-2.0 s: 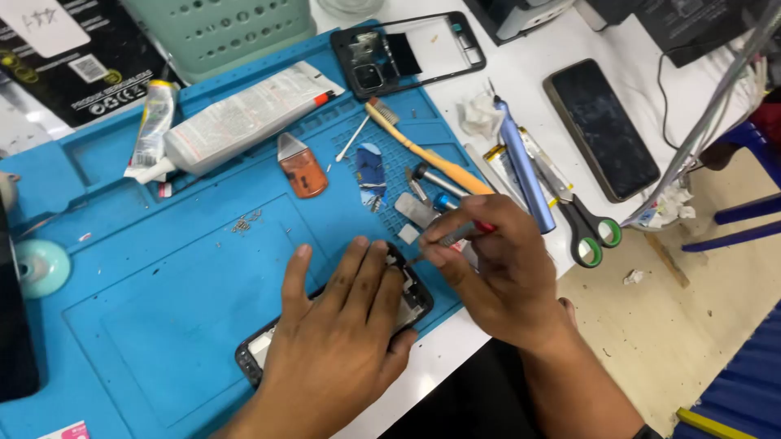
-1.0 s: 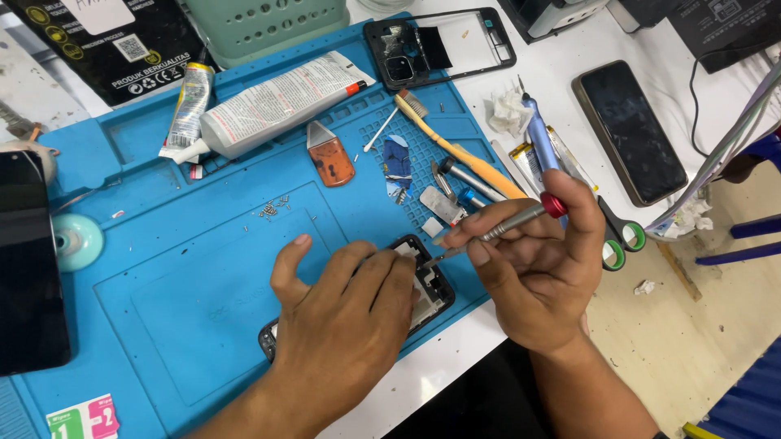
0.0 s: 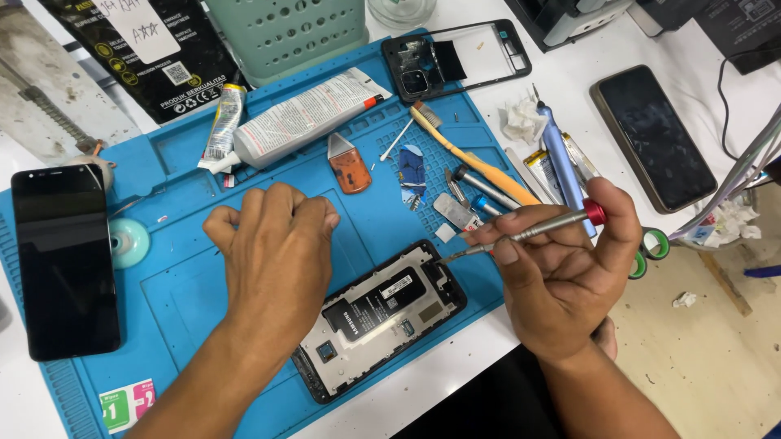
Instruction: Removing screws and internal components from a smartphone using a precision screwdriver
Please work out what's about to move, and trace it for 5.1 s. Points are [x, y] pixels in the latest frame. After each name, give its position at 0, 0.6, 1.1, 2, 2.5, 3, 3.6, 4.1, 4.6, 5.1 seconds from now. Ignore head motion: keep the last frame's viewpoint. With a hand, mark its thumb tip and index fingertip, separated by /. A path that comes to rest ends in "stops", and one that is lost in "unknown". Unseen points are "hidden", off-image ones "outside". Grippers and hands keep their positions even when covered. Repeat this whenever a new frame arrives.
silver precision screwdriver with red cap: [525, 234] [518, 234] [500, 228] [490, 226] [487, 230] [469, 232] [459, 232] [459, 233] [452, 230] [446, 227]
left hand: [323, 215]/[320, 230] [293, 235]/[322, 236] [448, 327]/[392, 270] [445, 320]/[392, 254] [438, 321]/[392, 254] [434, 321]/[392, 250] [435, 319]/[380, 263] stops
right hand: [508, 247]/[598, 191] [503, 246]/[587, 191] [480, 245]/[546, 192] [469, 245]/[521, 199] [469, 244]/[519, 203] [453, 240]/[473, 208] [435, 239]/[469, 203] [434, 242]/[467, 202] [417, 234]/[436, 195] [425, 231]/[448, 197]

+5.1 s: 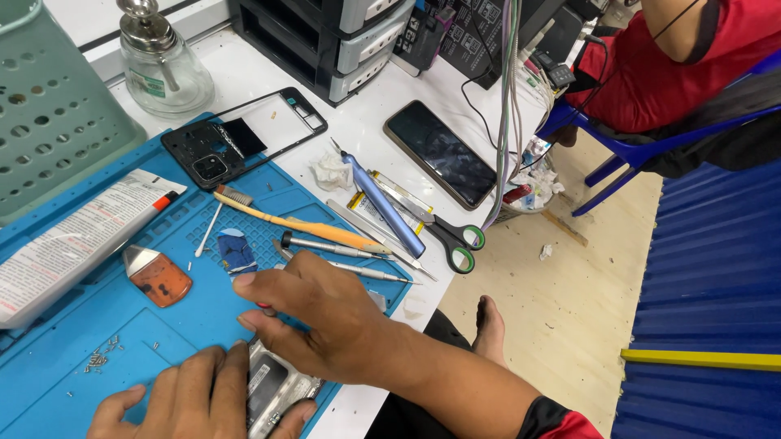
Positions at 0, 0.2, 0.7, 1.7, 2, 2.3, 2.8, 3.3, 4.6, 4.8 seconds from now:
silver precision screwdriver with red cap: [265, 310] [265, 313] [268, 309] [275, 306] [273, 310] [274, 326] [262, 309] [262, 313] hidden hidden
left hand: [308, 393]/[236, 356] [307, 394]/[235, 359] [307, 397]/[234, 357] [307, 394]/[237, 351] [309, 393]/[238, 359] [311, 386]/[242, 355] [324, 397]/[241, 357] [317, 395]/[244, 342] stops

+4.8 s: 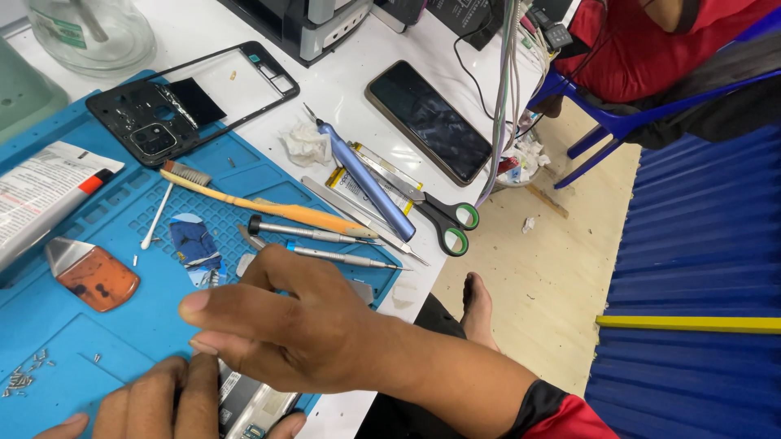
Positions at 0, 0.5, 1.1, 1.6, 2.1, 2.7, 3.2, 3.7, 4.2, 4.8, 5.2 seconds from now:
silver precision screwdriver with red cap: hidden hidden hidden hidden hidden [239, 300] [214, 312] [221, 312] [225, 283] [226, 294] [237, 285]
left hand: [296, 403]/[207, 355] [296, 403]/[208, 351] [296, 402]/[211, 350] [295, 400]/[208, 348] [286, 403]/[204, 352] [295, 410]/[206, 368] [295, 408]/[205, 369] [296, 409]/[200, 360] [292, 410]/[199, 366] [292, 414]/[197, 370] [297, 413]/[199, 364]
right hand: [207, 339]/[198, 305] [212, 328]/[206, 302] [213, 327]/[209, 297] [223, 319]/[216, 294] [216, 327]/[215, 293] [225, 329]/[230, 260] [202, 351]/[190, 281] [208, 331]/[191, 288] [210, 311]/[202, 247] [225, 309]/[205, 259] [230, 301]/[224, 233]

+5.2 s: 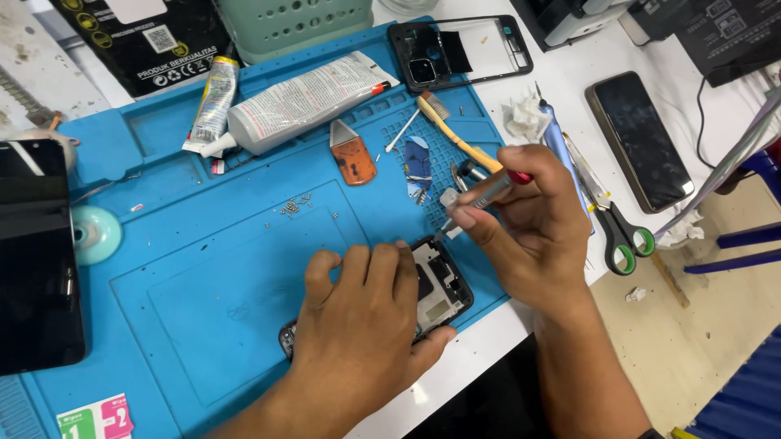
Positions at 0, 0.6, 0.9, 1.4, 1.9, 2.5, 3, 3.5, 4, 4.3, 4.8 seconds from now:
silver precision screwdriver with red cap: [483, 202] [486, 206] [481, 215] [491, 241] [490, 242] [499, 236] [506, 224] [504, 222] [509, 222] [514, 220] [506, 221]
left hand: [450, 332]/[401, 255] [452, 330]/[400, 259] [452, 329]/[402, 271] [445, 336]/[396, 251] [456, 323]/[401, 252] [441, 335]/[400, 255] [449, 337]/[402, 256] [451, 335]/[404, 260] [450, 335]/[405, 264] stops
right hand: [462, 215]/[505, 156] [470, 224]/[517, 159] [458, 228]/[485, 185] [495, 246]/[487, 214] [486, 249]/[499, 215] [470, 246]/[532, 208] [478, 228]/[548, 190] [467, 240]/[558, 181] [482, 234]/[561, 181] [488, 229]/[577, 176] [476, 235]/[557, 180]

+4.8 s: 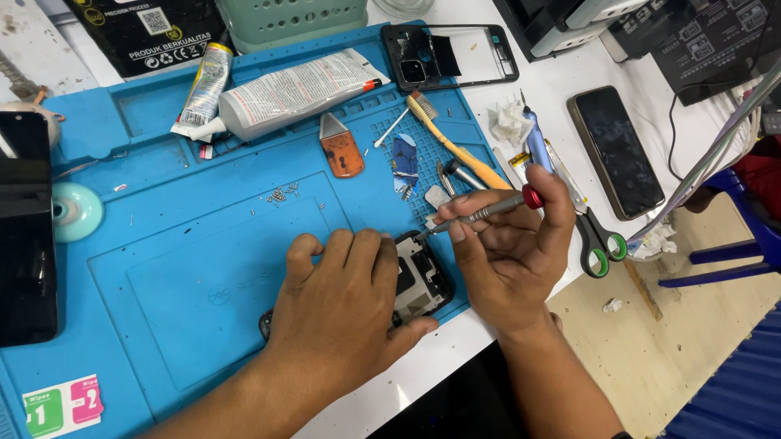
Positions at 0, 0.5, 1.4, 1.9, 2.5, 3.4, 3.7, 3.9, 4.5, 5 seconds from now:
silver precision screwdriver with red cap: [484, 213] [492, 221] [510, 219] [501, 220] [495, 222] [508, 222] [515, 223] [508, 232] [506, 232] [505, 242]
left hand: [433, 326]/[382, 255] [423, 281]/[396, 235] [310, 208]/[310, 218] [310, 211]/[308, 202] [313, 211]/[304, 197] [364, 232]/[340, 190] [434, 331]/[398, 242] [432, 341]/[391, 252] [426, 334]/[394, 253] [418, 330]/[393, 253]
right hand: [457, 227]/[533, 175] [464, 233]/[548, 181] [472, 235]/[560, 184] [463, 236]/[541, 183] [459, 234]/[531, 185] [469, 236]/[545, 185] [494, 227]/[584, 177] [488, 230]/[566, 181] [492, 226]/[555, 179] [486, 244]/[542, 205]

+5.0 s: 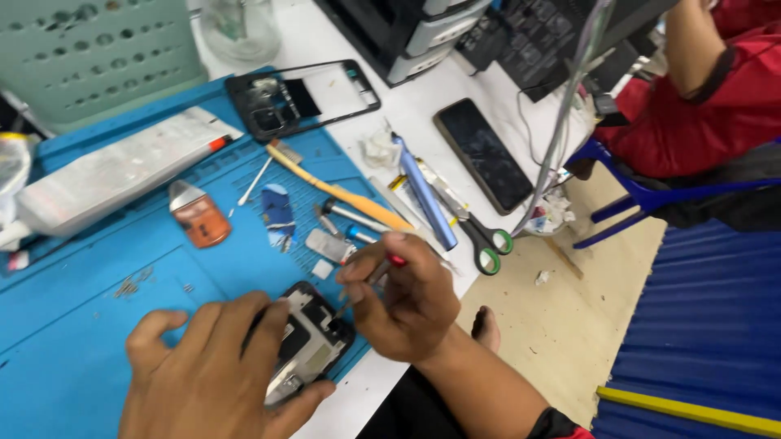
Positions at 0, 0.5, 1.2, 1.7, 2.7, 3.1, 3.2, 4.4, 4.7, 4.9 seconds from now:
silver precision screwdriver with red cap: [371, 280] [363, 290] [345, 306] hidden hidden [348, 304] [343, 305] [351, 320] [344, 304] hidden
left hand: [324, 382]/[281, 310] [324, 375]/[278, 312] [327, 366]/[278, 308] [327, 366]/[275, 306] [323, 370]/[277, 303] [320, 381]/[279, 307] [322, 377]/[279, 307] [335, 368]/[273, 308] [323, 368]/[277, 315] [328, 363]/[279, 312]
right hand: [357, 285]/[393, 238] [350, 295]/[366, 263] [331, 318]/[340, 280] [322, 319]/[328, 283] [339, 314]/[346, 296] [328, 326]/[349, 283] [323, 328]/[345, 282] [337, 360]/[344, 334] [329, 328]/[347, 283] [315, 337]/[313, 291]

